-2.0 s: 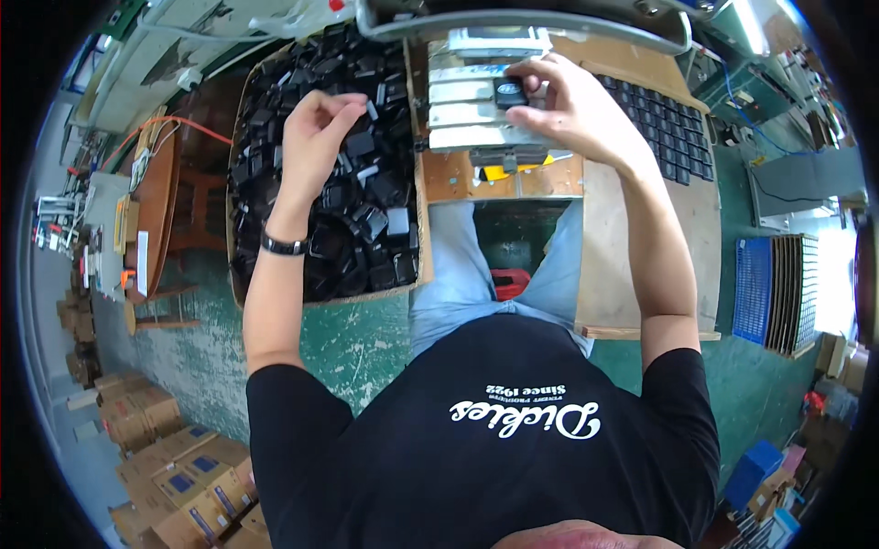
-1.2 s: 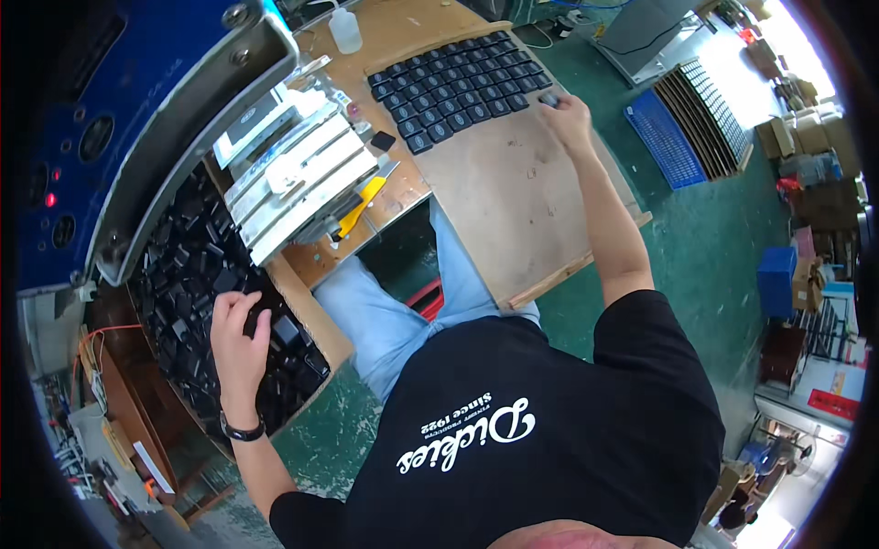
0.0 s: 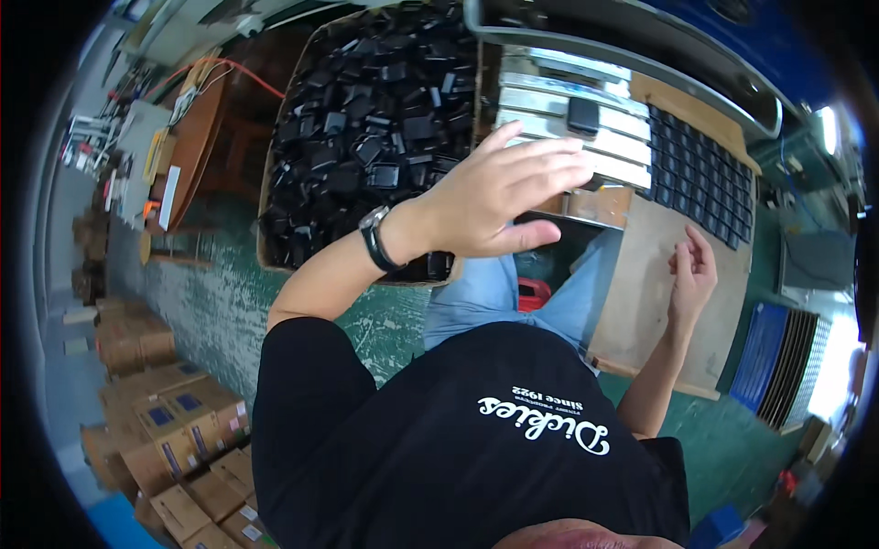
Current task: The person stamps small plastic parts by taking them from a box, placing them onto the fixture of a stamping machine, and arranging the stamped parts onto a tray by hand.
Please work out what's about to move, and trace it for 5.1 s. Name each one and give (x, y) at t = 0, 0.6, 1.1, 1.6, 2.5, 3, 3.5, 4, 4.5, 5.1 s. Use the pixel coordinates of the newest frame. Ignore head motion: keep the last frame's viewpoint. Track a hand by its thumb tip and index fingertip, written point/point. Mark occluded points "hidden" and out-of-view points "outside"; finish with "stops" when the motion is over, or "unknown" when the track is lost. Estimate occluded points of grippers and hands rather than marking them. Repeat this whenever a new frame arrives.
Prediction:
black square plastic cap: (584, 115) (584, 115) (584, 115) (582, 116) (746, 257) (748, 234) (748, 241) (748, 250) stops
black square plastic cap: hidden (370, 113) (417, 121) (508, 116) (581, 114) (581, 114) (581, 114) (587, 115) (674, 206) (641, 218)
black square plastic cap: hidden hidden hidden hidden hidden (363, 104) (381, 106) (420, 103) (586, 113) (585, 117)
left hand: (560, 240)/(586, 174) (371, 114)/(371, 104) (411, 133)/(429, 118) (505, 122)/(511, 101) (544, 240)/(578, 191) (369, 111)/(374, 95) (367, 125)/(384, 100) (418, 118)/(422, 102) (565, 114)/(580, 95) (445, 285)/(474, 233)
right hand: (681, 247)/(685, 230) (628, 178)/(633, 153) (628, 173)/(631, 153) (578, 137)/(583, 101) (737, 256)/(737, 262) (743, 238)/(747, 230) (664, 174)/(660, 143) (585, 138)/(587, 101) (661, 209)/(671, 205) (627, 214)/(653, 221)

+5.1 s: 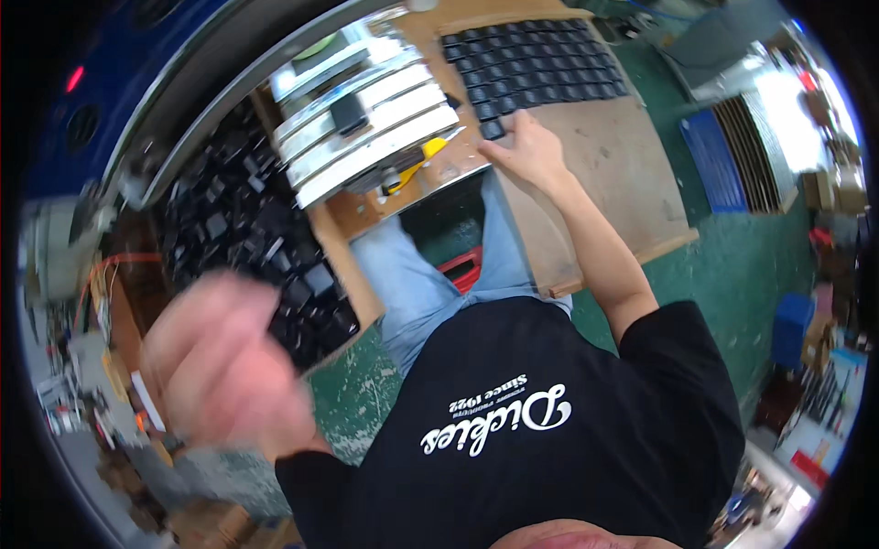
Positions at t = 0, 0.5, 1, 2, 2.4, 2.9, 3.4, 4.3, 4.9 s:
black square plastic cap: (503, 139) (491, 130) (484, 110) (485, 129) stops
black square plastic cap: (349, 113) (349, 113) (349, 113) (349, 113) (349, 113) (349, 113) (464, 57) (538, 130) (512, 121)
black square plastic cap: hidden hidden hidden hidden hidden (246, 205) (213, 205) (260, 144) hidden
left hand: (299, 371)/(271, 330) outside unknown
right hand: (488, 145)/(518, 132) (495, 143)/(509, 132) (473, 143)/(481, 145) (483, 130)/(476, 120) (436, 101)/(424, 88) (387, 104)/(384, 69) (461, 93)/(461, 49) (547, 142)/(549, 127) (541, 136)/(539, 126)

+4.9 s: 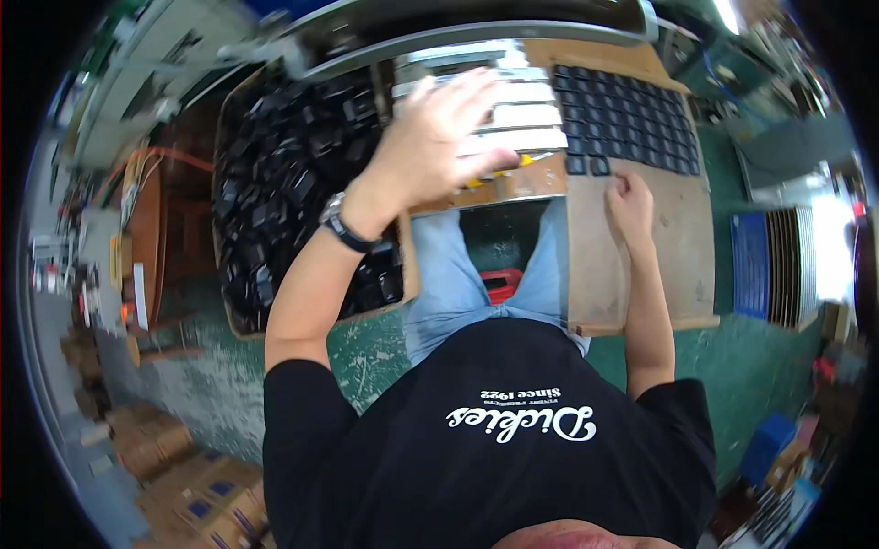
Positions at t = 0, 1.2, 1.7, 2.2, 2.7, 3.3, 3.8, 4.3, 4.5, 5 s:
black square plastic cap: hidden (477, 113) (477, 113) (505, 87) (635, 179) (625, 168) stops
black square plastic cap: hidden hidden (317, 149) (437, 109) (462, 105) (490, 101) (490, 101) (485, 94) (602, 97) (647, 179)
black square plastic cap: hidden hidden hidden hidden hidden (281, 165) (296, 159) (384, 114) (490, 98) (481, 103)
left hand: (509, 150)/(499, 90) (305, 166)/(309, 146) (315, 158)/(310, 138) (437, 113)/(439, 93) (499, 160)/(502, 113) (301, 165)/(301, 152) (310, 167)/(301, 170) (392, 132)/(386, 100) (483, 128)/(484, 86) (521, 242)/(539, 177)
right hand: (617, 189)/(618, 180) (600, 144)/(600, 131) (520, 129)/(519, 109) (506, 124)/(505, 85) (637, 193)/(643, 179) (633, 182)/(638, 173) (618, 145)/(618, 127) (494, 113)/(490, 78) (583, 124)/(595, 89) (642, 185)/(652, 178)

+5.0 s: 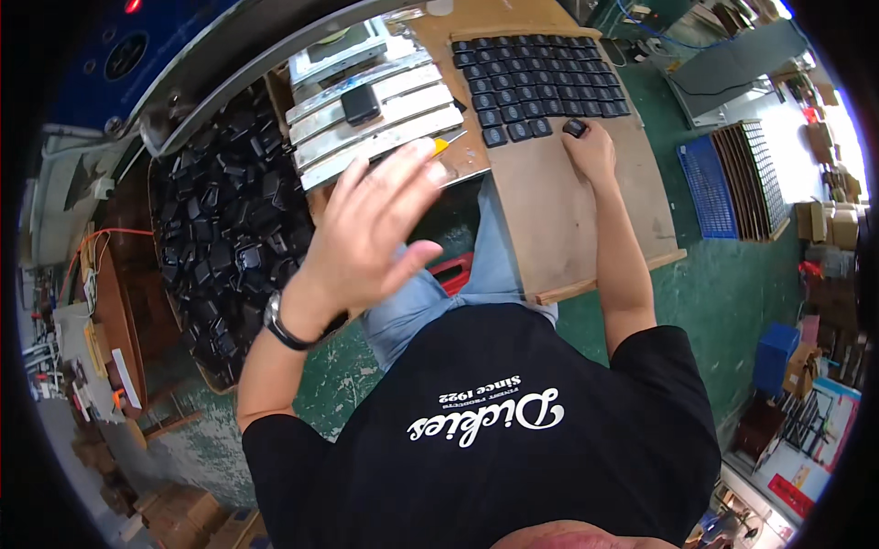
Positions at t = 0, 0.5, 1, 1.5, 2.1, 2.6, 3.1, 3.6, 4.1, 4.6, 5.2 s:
black square plastic cap: (360, 104) (360, 104) (360, 104) (360, 104) (516, 70) (581, 129) (585, 123) stops
black square plastic cap: hidden hidden hidden (264, 224) (217, 223) (333, 129) (370, 100) (366, 101) (366, 101) (366, 101) (568, 96)
black square plastic cap: hidden hidden hidden hidden hidden hidden hidden hidden (230, 222) (235, 195) (364, 99)
left hand: (436, 233)/(434, 161) (235, 405)/(189, 389) (296, 415)/(251, 426) (264, 227)/(256, 210) (227, 233)/(216, 225) (322, 128)/(323, 110) (368, 80)/(360, 87) (413, 215)/(396, 157) (229, 222)/(229, 205) (239, 202)/(229, 176) (366, 94)/(366, 81)
right hand: (571, 136)/(580, 126) (576, 131)/(582, 123) (578, 134)/(586, 124) (503, 91)/(500, 60) (499, 102)/(508, 63) (591, 141)/(593, 134) (591, 137)/(598, 129) (594, 138)/(602, 127) (594, 131)/(601, 118) (423, 105)/(410, 69) (555, 111)/(563, 85)

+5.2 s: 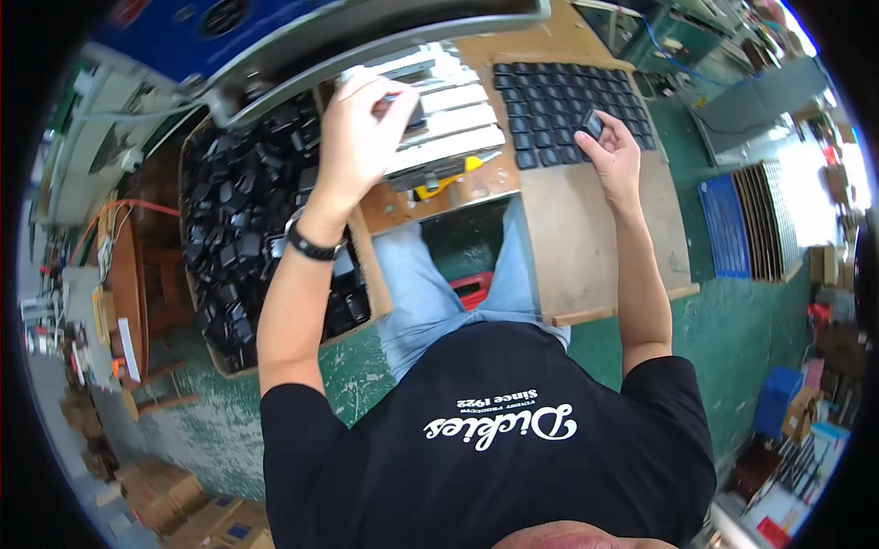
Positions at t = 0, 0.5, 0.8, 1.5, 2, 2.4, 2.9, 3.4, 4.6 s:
black square plastic cap: (593, 125) (635, 157) (629, 153) stops
black square plastic cap: (405, 110) (410, 110) (410, 110) (410, 110) (432, 85) (642, 149) (648, 158) (636, 148) hidden
black square plastic cap: hidden hidden hidden (247, 206) (369, 130) (393, 120) (420, 109) (420, 109) (605, 128)
black square plastic cap: hidden hidden hidden hidden hidden hidden hidden (250, 187) (398, 112)
left hand: (407, 105)/(407, 93) (418, 228)/(420, 182) (262, 206)/(249, 190) (254, 212)/(244, 181) (371, 134)/(367, 106) (427, 144)/(419, 95) (372, 220)/(372, 188) (255, 193)/(245, 196) (402, 110)/(407, 102)
right hand: (581, 138)/(590, 114) (623, 169)/(629, 158) (635, 164)/(640, 153) (497, 119)/(487, 84) (436, 119)/(434, 79) (628, 156)/(637, 144) (647, 164)/(643, 161) (632, 148)/(633, 137) (591, 145)/(601, 117)

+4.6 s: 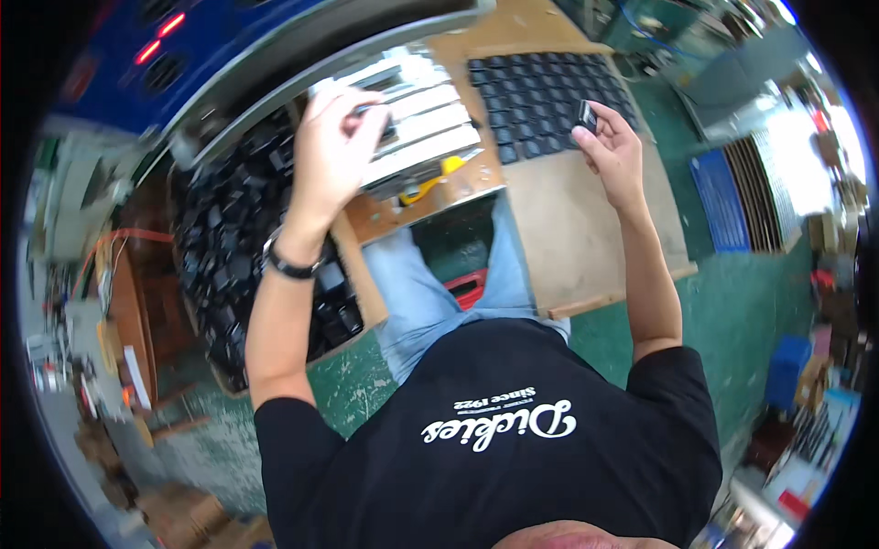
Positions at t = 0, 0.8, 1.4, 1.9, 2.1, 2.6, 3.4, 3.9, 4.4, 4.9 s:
black square plastic cap: (586, 117) (656, 140) (648, 140) (634, 140) stops
black square plastic cap: (375, 121) (410, 108) (410, 108) (391, 109) (498, 83) (518, 175) stops
black square plastic cap: hidden hidden (225, 232) (324, 157) (376, 120) (383, 119) (392, 117) (392, 117) (504, 97) (547, 170)
black square plastic cap: hidden hidden hidden hidden hidden hidden (238, 239) (236, 234) (379, 121) (392, 117)
left hand: (377, 119)/(381, 110) (262, 233)/(257, 220) (234, 239)/(227, 238) (328, 167)/(323, 142) (375, 132)/(371, 108) (419, 211)/(414, 148) (245, 244)/(239, 241) (241, 245)/(227, 233) (375, 130)/(374, 110) (420, 200)/(406, 137)
right hand: (574, 135)/(582, 106) (649, 143)/(650, 143) (561, 101)/(550, 75) (393, 137)/(386, 93) (480, 119)/(487, 84) (509, 184)/(543, 179) (527, 165)/(541, 163) (415, 131)/(413, 96) (490, 127)/(502, 85) (558, 185)/(554, 167)

